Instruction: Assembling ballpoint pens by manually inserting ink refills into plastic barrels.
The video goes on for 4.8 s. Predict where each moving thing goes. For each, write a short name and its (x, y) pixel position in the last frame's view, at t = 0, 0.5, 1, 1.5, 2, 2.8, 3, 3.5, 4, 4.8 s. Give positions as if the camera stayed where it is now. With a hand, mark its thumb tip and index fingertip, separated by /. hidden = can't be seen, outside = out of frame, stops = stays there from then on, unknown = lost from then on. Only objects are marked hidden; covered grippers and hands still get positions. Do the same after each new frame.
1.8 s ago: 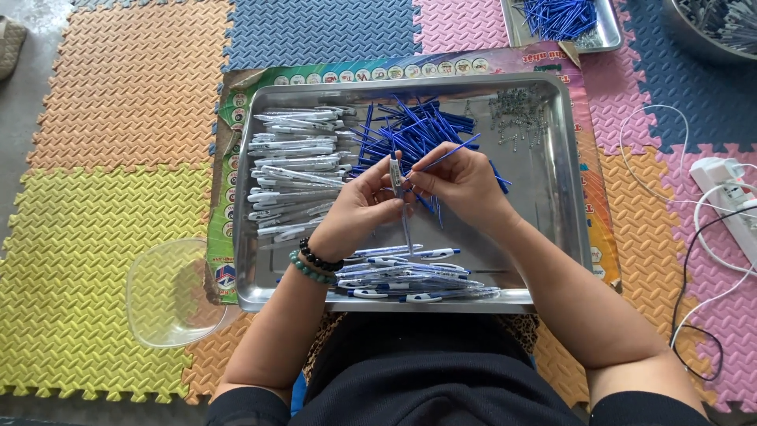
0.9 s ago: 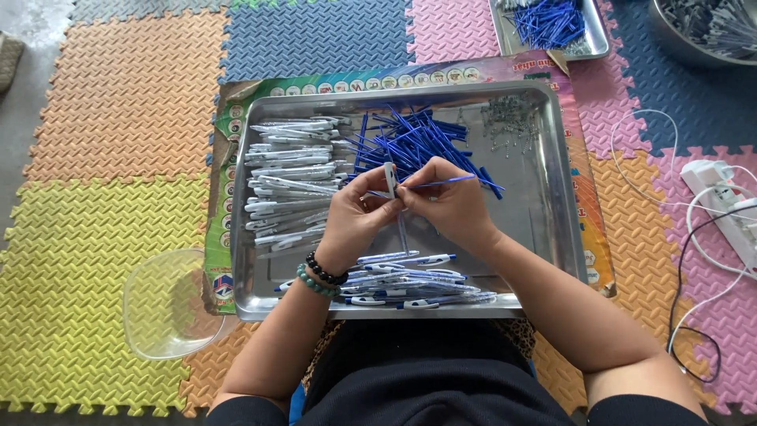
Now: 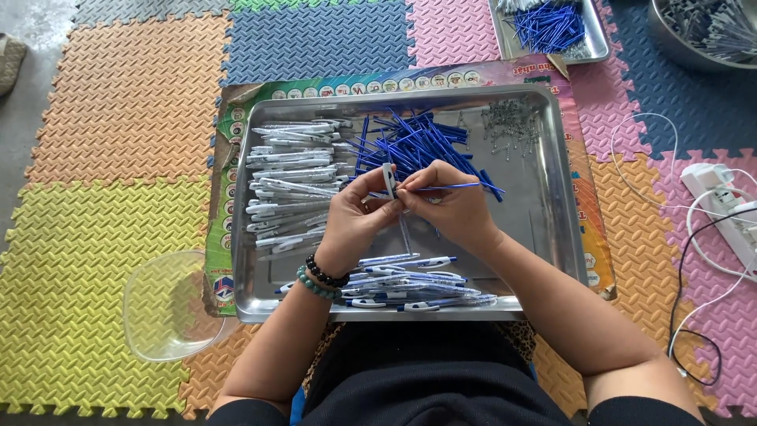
white pen barrel: (395, 201) (396, 201) (399, 203) (402, 210) (411, 223) (408, 225) (405, 224) (407, 225) (408, 224) (407, 231)
left hand: (400, 203)/(389, 165) (404, 200)/(390, 163) (402, 201)/(394, 164) (405, 209)/(399, 174) (416, 224)/(415, 190) (409, 226)/(415, 195) (407, 222)/(411, 193) (410, 224)/(413, 192) (411, 225)/(415, 194) (411, 230)/(414, 199)
right hand: (399, 197)/(408, 191) (399, 198)/(407, 197) (408, 194)/(415, 189) (425, 195)/(428, 158) (416, 169)/(420, 180) (417, 169)/(409, 175) (415, 170)/(410, 181) (412, 173)/(415, 182) (425, 161)/(415, 165) (432, 157)/(420, 153)

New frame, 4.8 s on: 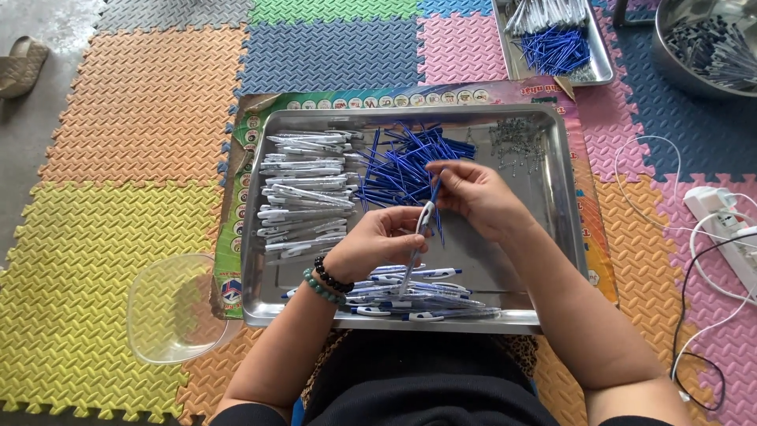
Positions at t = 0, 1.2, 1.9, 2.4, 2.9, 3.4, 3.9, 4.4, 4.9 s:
white pen barrel: (416, 241) (383, 215) (375, 180) (367, 173) (369, 177) (328, 289) hidden hidden hidden
blue ink refill: hidden hidden hidden (436, 170) (448, 167) (555, 121) (565, 117) (549, 130) (517, 137)
left hand: (421, 240)/(425, 211) (394, 196)/(401, 198) (378, 182)/(385, 172) (367, 175)/(374, 162) (369, 180)/(376, 165) (300, 219)/(310, 208) (344, 231)/(351, 222) (349, 277)/(353, 272) (398, 199)/(401, 185)
right hand: (444, 171)/(433, 167) (424, 191)/(408, 189) (423, 193)/(416, 198) (440, 167)/(428, 164) (451, 161)/(437, 161) (548, 117)/(551, 118) (561, 112)/(553, 114) (515, 136)/(533, 127) (478, 151)/(484, 149)

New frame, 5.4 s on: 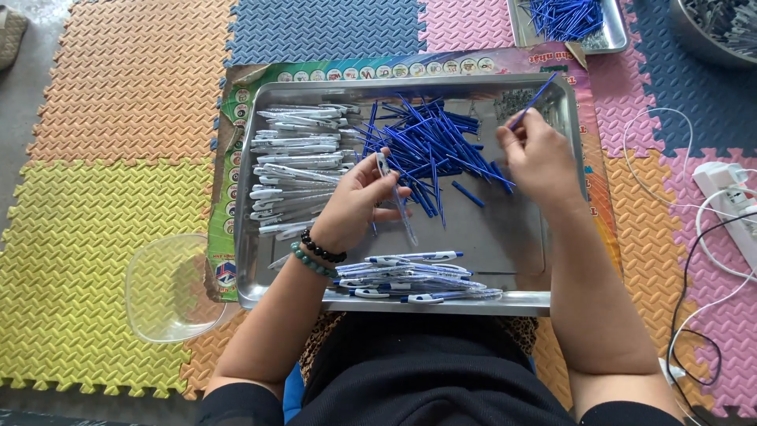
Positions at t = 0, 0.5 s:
white pen barrel: (395, 194) (410, 190)
blue ink refill: (532, 102) (494, 122)
left hand: (393, 175)/(389, 150) (411, 194)/(410, 157)
right hand: (499, 131)/(509, 136) (456, 152)/(458, 150)

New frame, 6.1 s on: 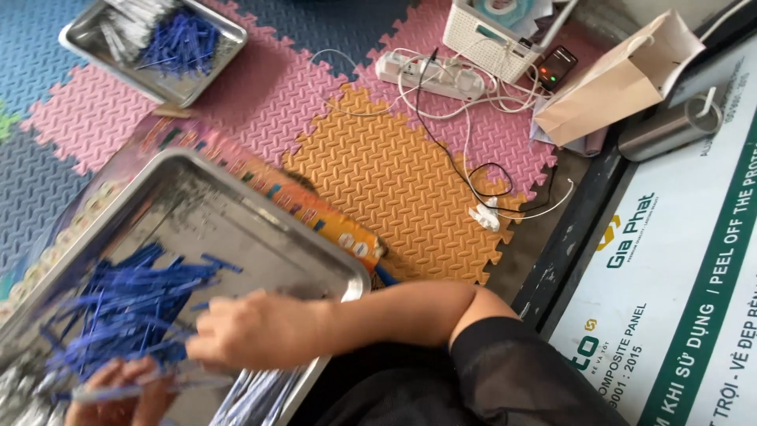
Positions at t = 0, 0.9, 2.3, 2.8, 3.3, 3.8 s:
white pen barrel: (118, 391) outside (197, 411) (204, 410) outside outside
blue ink refill: hidden (143, 362) (161, 305) (173, 279) hidden hidden
left hand: (146, 389)/(109, 371) outside/(120, 393) (204, 425)/(183, 378) (208, 424)/(193, 376) outside/(148, 384) outside/(149, 393)
right hand: (214, 349)/(216, 347) (138, 425)/(128, 414) (136, 351)/(151, 345) (145, 313)/(148, 313) (148, 355)/(128, 329) (168, 338)/(166, 342)

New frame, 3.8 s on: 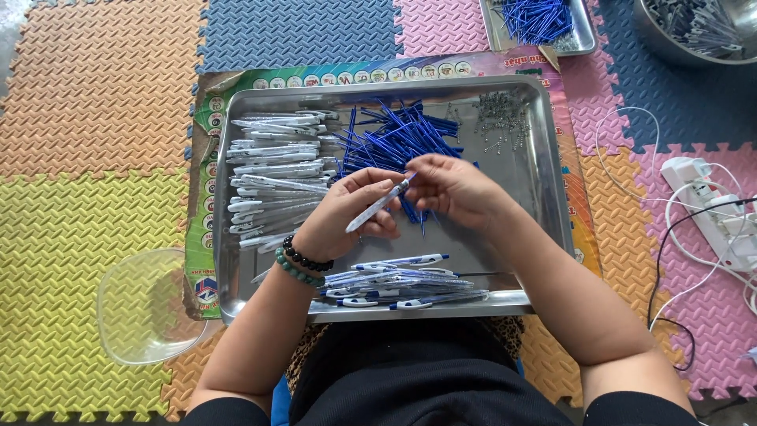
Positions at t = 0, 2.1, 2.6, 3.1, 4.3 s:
right hand: (423, 160)/(412, 162) (463, 136)/(452, 133) (456, 138)/(445, 128) (432, 147)/(423, 137) (464, 132)/(455, 132)

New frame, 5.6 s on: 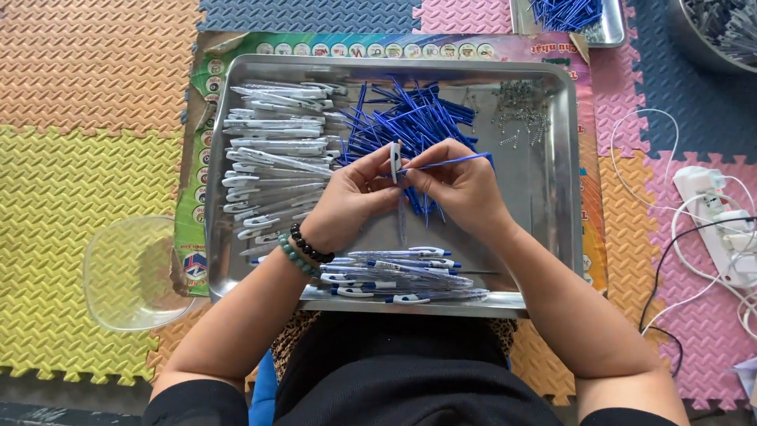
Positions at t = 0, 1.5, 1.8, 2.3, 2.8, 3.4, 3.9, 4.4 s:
white pen barrel: (397, 187) (402, 184) (402, 186) (410, 213) (408, 219) (394, 222) (367, 203) (291, 260)
blue ink refill: (450, 162) (445, 185) (466, 174) (481, 144) (483, 143) (476, 154) (516, 134) (559, 117)
blue ink refill: hidden hidden hidden hidden hidden (432, 162) (469, 128) (550, 92)
left hand: (401, 192)/(395, 143) (403, 190)/(395, 141) (404, 190)/(397, 144) (411, 219)/(423, 179) (408, 203)/(418, 168) (397, 194)/(414, 179) (371, 166)/(386, 158) (263, 164)/(250, 171)
right hand: (407, 178)/(412, 168) (408, 180)/(416, 176) (421, 165)/(431, 161) (434, 140)/(432, 147) (435, 144)/(436, 150) (450, 139)/(432, 156) (478, 120)/(469, 127) (543, 88)/(533, 95)

